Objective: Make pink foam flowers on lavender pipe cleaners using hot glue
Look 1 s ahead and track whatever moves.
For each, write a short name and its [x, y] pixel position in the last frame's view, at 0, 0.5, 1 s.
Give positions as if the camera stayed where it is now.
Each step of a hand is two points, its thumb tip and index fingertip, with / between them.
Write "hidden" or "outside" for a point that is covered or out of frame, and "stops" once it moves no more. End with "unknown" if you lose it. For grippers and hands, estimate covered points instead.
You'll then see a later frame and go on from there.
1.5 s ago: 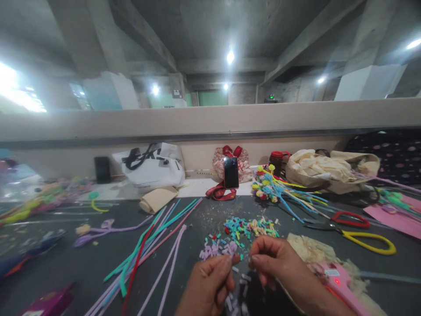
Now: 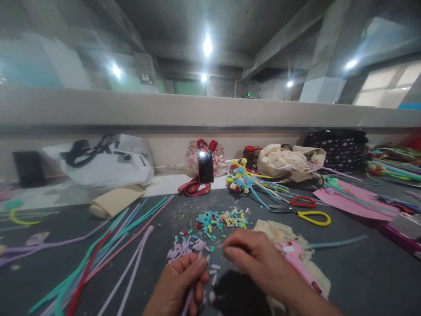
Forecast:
lavender pipe cleaner with flower tip: [191, 291] [272, 286] [281, 290]
pink hot glue gun: [293, 256] [292, 255] [304, 239]
left hand: [209, 255]/[205, 276] [270, 288]/[272, 303] [274, 291]/[278, 299]
right hand: [230, 251]/[229, 262] [302, 277]/[309, 286] [315, 254]/[318, 263]

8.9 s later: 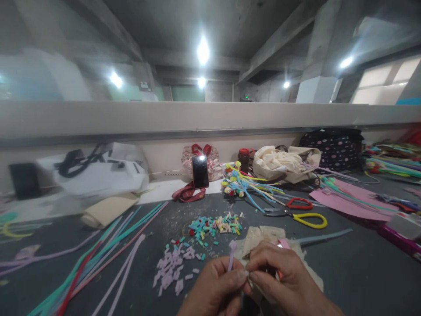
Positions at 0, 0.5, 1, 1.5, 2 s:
lavender pipe cleaner with flower tip: [230, 265] [227, 295] [231, 293] [234, 291] [235, 292]
stained beige cloth: [266, 244] [263, 271] [266, 275] [269, 278] [268, 280]
left hand: [248, 270]/[248, 291] [242, 268]/[249, 292] [240, 279]/[251, 309] [240, 284]/[253, 314] [241, 286]/[253, 315]
right hand: [253, 278]/[249, 284] [252, 243]/[253, 247] [249, 251]/[247, 258] [249, 263]/[246, 268] [249, 262]/[246, 268]

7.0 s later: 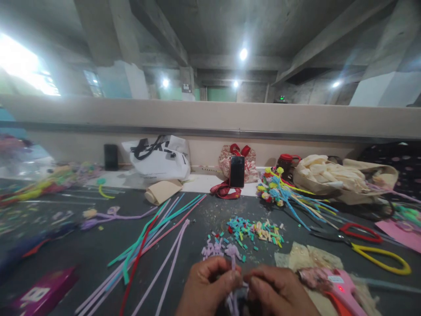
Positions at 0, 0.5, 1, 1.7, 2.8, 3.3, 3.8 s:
lavender pipe cleaner with flower tip: [234, 281] [247, 281] [254, 293] [253, 292] [236, 297] [240, 307] [239, 308]
left hand: [242, 275]/[240, 281] [249, 286]/[243, 298] [258, 300]/[252, 314] [258, 300]/[251, 311] [245, 282]/[245, 296] [249, 288]/[249, 311] [248, 291]/[249, 306]
right hand: [248, 283]/[245, 301] [263, 287]/[250, 260] [264, 306]/[253, 280] [257, 299]/[253, 289] [259, 273]/[253, 259] [264, 291]/[253, 276] [258, 289]/[256, 291]

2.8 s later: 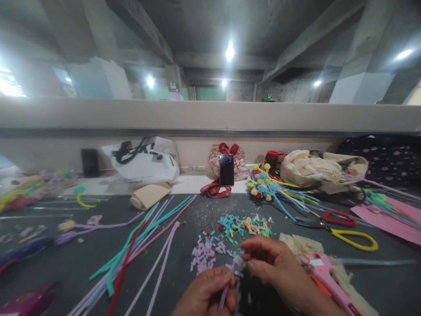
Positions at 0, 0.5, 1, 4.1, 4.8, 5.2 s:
lavender pipe cleaner with flower tip: [225, 292] [228, 302] [228, 302] [232, 283] [231, 290] [230, 288]
left hand: [233, 277]/[234, 290] [236, 282]/[237, 304] [236, 285]/[238, 299] [231, 281]/[234, 287] [229, 271]/[228, 284] [228, 273]/[230, 280]
right hand: [247, 266]/[241, 254] [251, 283]/[240, 270] [245, 282]/[243, 284] [231, 295]/[239, 305] [226, 301]/outside [234, 306]/outside

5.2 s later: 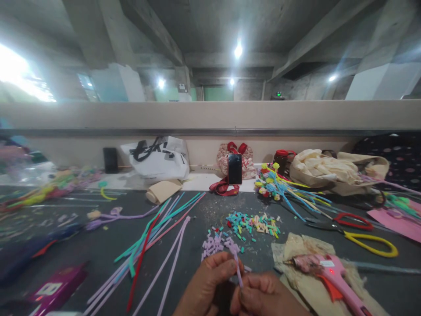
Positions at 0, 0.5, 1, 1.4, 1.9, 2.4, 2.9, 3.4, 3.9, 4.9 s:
lavender pipe cleaner with flower tip: [239, 277] [239, 277] [238, 276] [240, 272] [212, 279] [192, 291] [213, 296] [213, 300] [222, 291] [218, 298]
small lavender foam piece: hidden hidden hidden hidden hidden hidden hidden [246, 266] [253, 265] [279, 272]
left hand: [237, 263]/[239, 270] [238, 261]/[239, 269] [239, 261]/[239, 266] [240, 263]/[240, 271] [188, 231]/[190, 231] [200, 232]/[202, 234] [227, 247]/[227, 255] [231, 249]/[228, 261] [239, 257]/[235, 265] [240, 260]/[236, 267]

